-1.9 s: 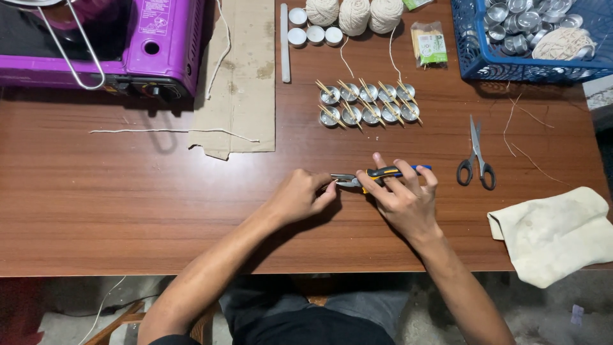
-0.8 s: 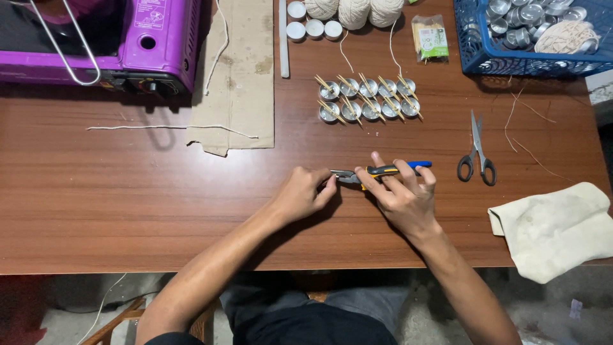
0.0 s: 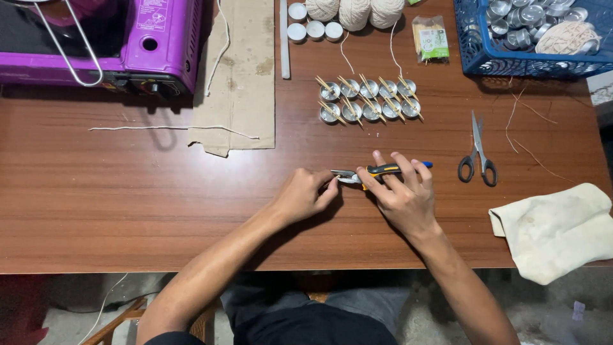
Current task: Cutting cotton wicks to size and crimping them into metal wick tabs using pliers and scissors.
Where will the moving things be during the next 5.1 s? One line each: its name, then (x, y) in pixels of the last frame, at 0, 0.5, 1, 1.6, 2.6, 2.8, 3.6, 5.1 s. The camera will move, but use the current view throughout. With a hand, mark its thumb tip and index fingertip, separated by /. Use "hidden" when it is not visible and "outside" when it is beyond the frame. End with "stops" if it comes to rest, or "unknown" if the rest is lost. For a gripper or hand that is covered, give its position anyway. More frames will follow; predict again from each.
yellow and black needle-nose pliers: (369, 174) (369, 176) (373, 171) (379, 206) (359, 199) stops
toothpick holder with wick and metal tab: (337, 177) (338, 178) (339, 172) (330, 168) stops
left hand: (337, 183)/(329, 191) (336, 183)/(330, 190) (334, 179)/(328, 185) (323, 176)/(327, 181) (329, 174)/(331, 183) (329, 172)/(333, 181) stops
right hand: (375, 179)/(358, 169) (373, 179)/(358, 170) (377, 173)/(364, 163) (385, 236)/(367, 194) (356, 223)/(351, 203) (353, 224)/(344, 213) stops

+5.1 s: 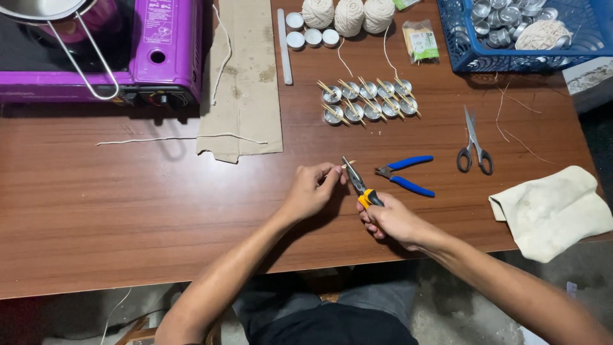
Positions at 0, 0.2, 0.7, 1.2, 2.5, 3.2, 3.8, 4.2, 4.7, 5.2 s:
yellow and black needle-nose pliers: (366, 196) (365, 197) (391, 169) (382, 159) (377, 165) (379, 157) (377, 156) (372, 190) (360, 200) (359, 198)
toothpick holder with wick and metal tab: (343, 167) (341, 166) (346, 172) (353, 178) (351, 175) (349, 171) (350, 171) (335, 161) stops
left hand: (344, 168)/(347, 182) (340, 167)/(343, 180) (342, 173)/(346, 187) (351, 180)/(353, 191) (346, 179)/(346, 188) (346, 174)/(346, 184) (345, 175)/(346, 186) (334, 166)/(335, 178) (335, 170)/(330, 184) (337, 172)/(326, 186)
right hand: (369, 218)/(358, 210) (370, 221)/(354, 210) (368, 184)/(373, 174) (357, 175)/(365, 165) (352, 179)/(359, 161) (356, 172)/(361, 157) (353, 171)/(359, 158) (369, 201)/(357, 184) (367, 211)/(348, 198) (361, 209)/(347, 201)

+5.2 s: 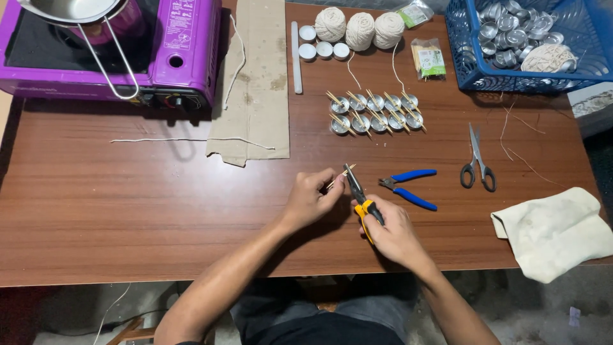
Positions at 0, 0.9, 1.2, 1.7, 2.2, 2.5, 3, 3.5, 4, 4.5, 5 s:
yellow and black needle-nose pliers: (364, 207) (365, 211) (361, 209) (362, 208) (361, 206) (372, 204) (381, 175) (377, 174) (379, 171) (445, 149) (445, 131)
toothpick holder with wick and metal tab: (343, 173) (348, 177) (346, 176) (346, 178) (343, 177) (343, 176) (353, 190) (351, 187) (354, 187) (334, 167) (333, 165)
left hand: (343, 180)/(332, 193) (348, 179)/(341, 195) (347, 178)/(340, 198) (347, 180)/(342, 200) (344, 178)/(340, 198) (342, 178)/(339, 197) (349, 192)/(349, 208) (351, 188)/(349, 205) (356, 188)/(353, 205) (326, 167)/(321, 189) (324, 168)/(322, 185)
right hand: (365, 218)/(351, 209) (363, 232)/(355, 224) (366, 236)/(348, 218) (364, 232)/(349, 223) (367, 233)/(348, 214) (378, 233)/(355, 205) (359, 190)/(363, 174) (355, 189)/(361, 172) (358, 187)/(363, 170) (440, 159)/(448, 139) (436, 141)/(448, 125)

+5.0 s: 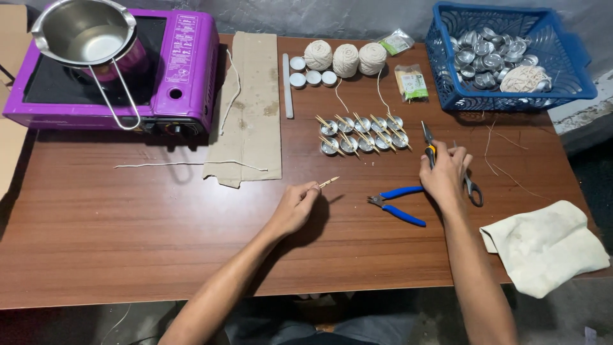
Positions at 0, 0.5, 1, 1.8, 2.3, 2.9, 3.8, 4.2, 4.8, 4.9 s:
toothpick holder with wick and metal tab: (324, 185) (329, 192) (329, 195) (335, 193) (330, 190) (330, 191) (331, 191) (332, 193) (335, 195) (337, 196)
aluminium tealight cup: hidden hidden hidden hidden hidden hidden (449, 118) (406, 161) stops
left hand: (315, 188)/(314, 204) (323, 195)/(316, 210) (323, 197)/(318, 213) (325, 192)/(320, 210) (325, 189)/(317, 209) (326, 190)/(316, 207) (327, 190)/(321, 209) (328, 194)/(322, 212) stops
right hand: (424, 160)/(434, 144) (363, 184)/(358, 176) (339, 195)/(334, 194) (345, 193)/(342, 191) (482, 87)/(478, 85) (479, 57)/(488, 72) (457, 116)/(463, 110) (415, 158)/(413, 152) (395, 164)/(393, 160) (374, 183)/(371, 175)

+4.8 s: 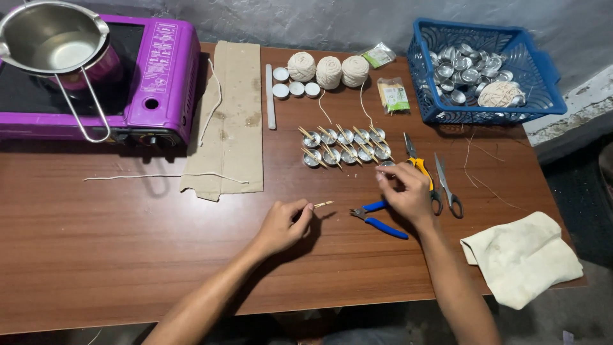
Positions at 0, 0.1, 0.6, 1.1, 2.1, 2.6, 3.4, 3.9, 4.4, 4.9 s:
toothpick holder with wick and metal tab: (318, 205) (320, 207) (322, 210) (378, 168) (387, 166) stops
black-handled scissors: (444, 187) (444, 187) (444, 187) (444, 187) (444, 187) (444, 187) (444, 187) (444, 187) (444, 187) (453, 206)
long white cotton wick: (167, 175) (167, 175) (167, 175) (167, 175) (167, 175) (167, 175) (167, 175) (167, 175) (191, 188) (188, 192)
left hand: (312, 206)/(306, 226) (313, 209)/(308, 227) (314, 213)/(310, 227) (313, 208)/(308, 224) (314, 208)/(308, 225) (312, 207)/(308, 223) (238, 184)/(241, 172) (235, 182)/(235, 177) (261, 177)/(262, 171) (265, 181)/(258, 179)
right hand: (378, 174)/(376, 170) (357, 194)/(354, 185) (332, 207)/(329, 207) (387, 172)/(385, 169) (400, 169)/(398, 167) (407, 167)/(407, 162) (413, 176)/(418, 168) (423, 168)/(429, 163) (434, 204)/(452, 203) (449, 221)/(459, 215)

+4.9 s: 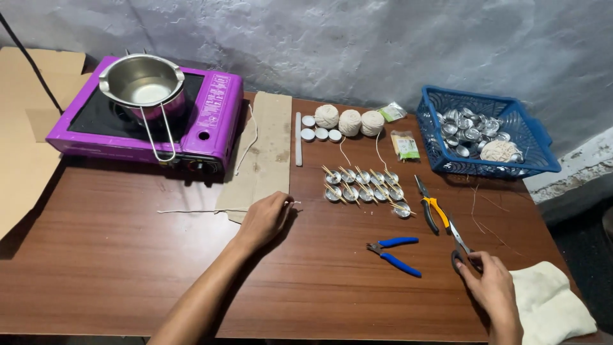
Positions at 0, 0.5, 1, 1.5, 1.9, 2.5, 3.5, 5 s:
black-handled scissors: (464, 248) (481, 270) (438, 280) (338, 263) (333, 260) (338, 262) (343, 258) (459, 240)
long white cotton wick: (228, 211) (237, 210) (253, 212) (264, 218) (268, 217) (276, 219) (281, 226) (220, 209)
left hand: (295, 208)/(288, 206) (296, 210)/(295, 207) (308, 216)/(309, 215) (317, 226)/(316, 223) (320, 232)/(318, 230) (326, 237)/(322, 240) (331, 243)/(328, 246) (264, 214)/(269, 215)
right hand: (459, 264)/(469, 259) (494, 293)/(504, 294) (420, 312)/(421, 292) (332, 289)/(346, 282) (324, 286)/(341, 281) (325, 289)/(344, 286) (326, 278)/(343, 285) (455, 259)/(465, 262)

